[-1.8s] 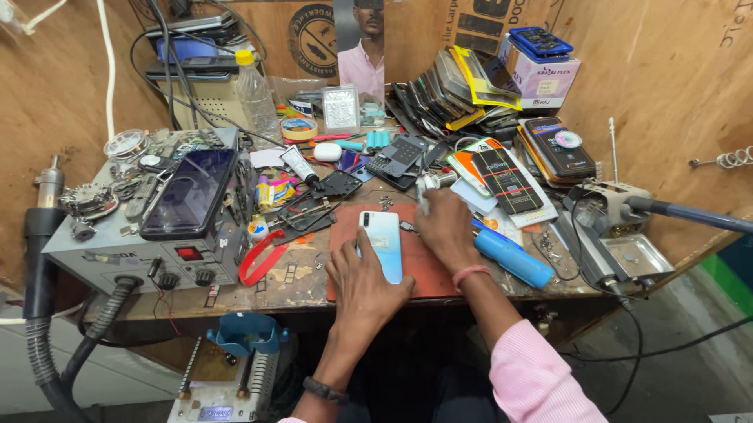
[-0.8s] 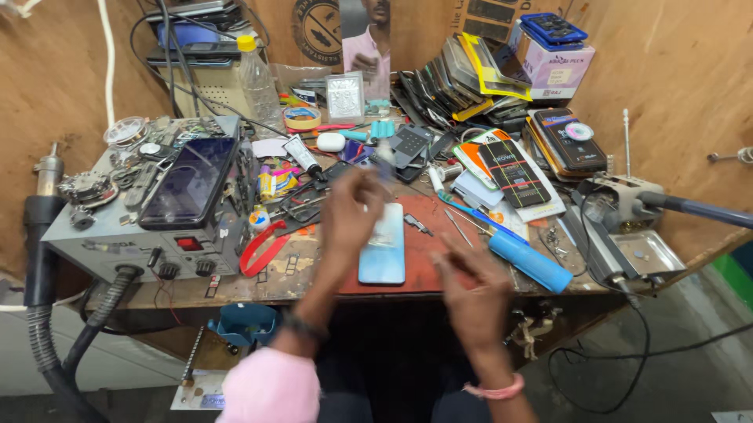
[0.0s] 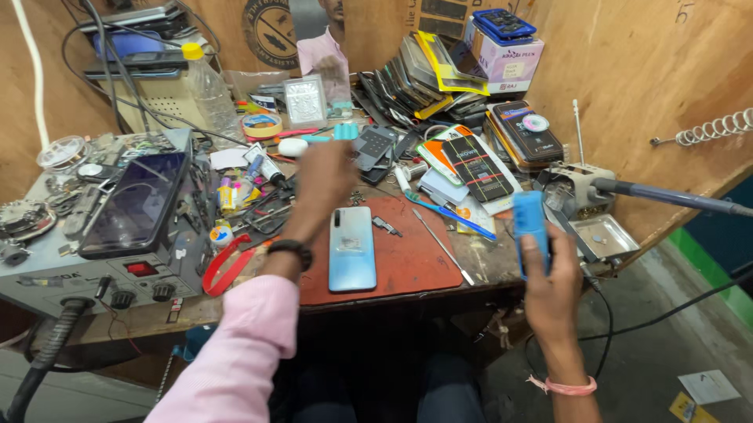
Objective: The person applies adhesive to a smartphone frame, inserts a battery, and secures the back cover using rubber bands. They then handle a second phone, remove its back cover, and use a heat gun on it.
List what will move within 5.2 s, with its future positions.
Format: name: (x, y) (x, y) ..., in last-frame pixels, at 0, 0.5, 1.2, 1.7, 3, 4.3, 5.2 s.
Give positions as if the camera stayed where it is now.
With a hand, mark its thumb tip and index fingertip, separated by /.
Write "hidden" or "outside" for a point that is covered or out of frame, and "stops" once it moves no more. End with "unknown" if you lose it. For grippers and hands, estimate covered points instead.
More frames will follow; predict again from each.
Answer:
blue rotary glue remover tool: (531, 231) (593, 259) (609, 258) (610, 260) (609, 264) (583, 253) (605, 256)
black phone wrapped in rubber bands: (476, 168) (476, 168) (484, 171) (478, 166) (468, 143) (366, 141) (387, 137)
white Crown box: (500, 200) (500, 200) (500, 200) (500, 200) (500, 200) (500, 200) (501, 132)
orange and white cable packet: (440, 154) (440, 154) (440, 154) (440, 154) (440, 154) (440, 154) (485, 145)
left hand: (345, 161)/(348, 156) (411, 169)/(404, 165) (459, 181)/(460, 149) (481, 178)/(466, 191) (460, 142)/(464, 145) (354, 148)/(342, 141) (459, 147)/(475, 131)
right hand: (529, 241)/(537, 225) (612, 268)/(587, 240) (630, 271)/(597, 237) (634, 273)/(599, 240) (630, 270)/(595, 239) (602, 262)/(572, 239) (623, 264)/(590, 233)

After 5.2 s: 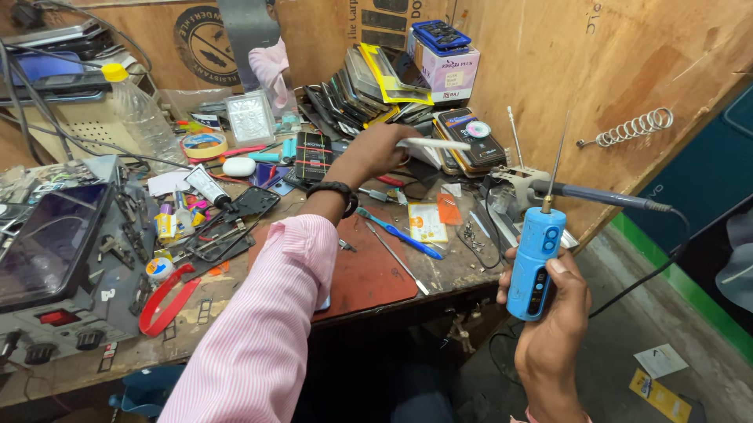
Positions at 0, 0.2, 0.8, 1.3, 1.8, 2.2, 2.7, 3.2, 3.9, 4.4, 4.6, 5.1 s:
light blue smartphone: (324, 298) (324, 298) (324, 298) (324, 298) (324, 298) (324, 298) (324, 298) (324, 298) (324, 298) (324, 298) (324, 298) (282, 271)
blue rotary glue remover tool: (535, 263) (535, 264) (547, 263) (550, 261) (552, 260) (552, 263) (535, 265) (465, 256) (437, 245) (439, 239) (440, 252) (440, 252)
white Crown box: (433, 143) (423, 152) (414, 143) (336, 136) (313, 173) stops
orange and white cable packet: (426, 154) (426, 158) (412, 154) (404, 152) stops
blue toothbrush: (402, 236) (402, 236) (402, 236) (402, 236) (402, 236) (402, 236) (413, 251) (395, 249) (384, 223) stops
left hand: (405, 155)/(420, 138) (407, 151)/(400, 128) (449, 205)/(427, 179) (431, 222)/(437, 194) (424, 200)/(434, 177) (407, 172)/(409, 156) (388, 253)/(404, 234) (384, 231)/(392, 223) (385, 271)/(393, 258) (393, 283)/(386, 271) (394, 344)/(395, 331) (326, 392)/(326, 381)
right hand: (558, 265)/(528, 236) (556, 266)/(526, 236) (574, 266)/(537, 237) (575, 265)/(540, 235) (580, 265)/(540, 235) (580, 267)/(543, 240) (559, 268)/(528, 244) (457, 264)/(474, 248) (433, 262)/(445, 239) (430, 258)/(424, 244) (402, 263)/(396, 251) (268, 310)/(316, 256)

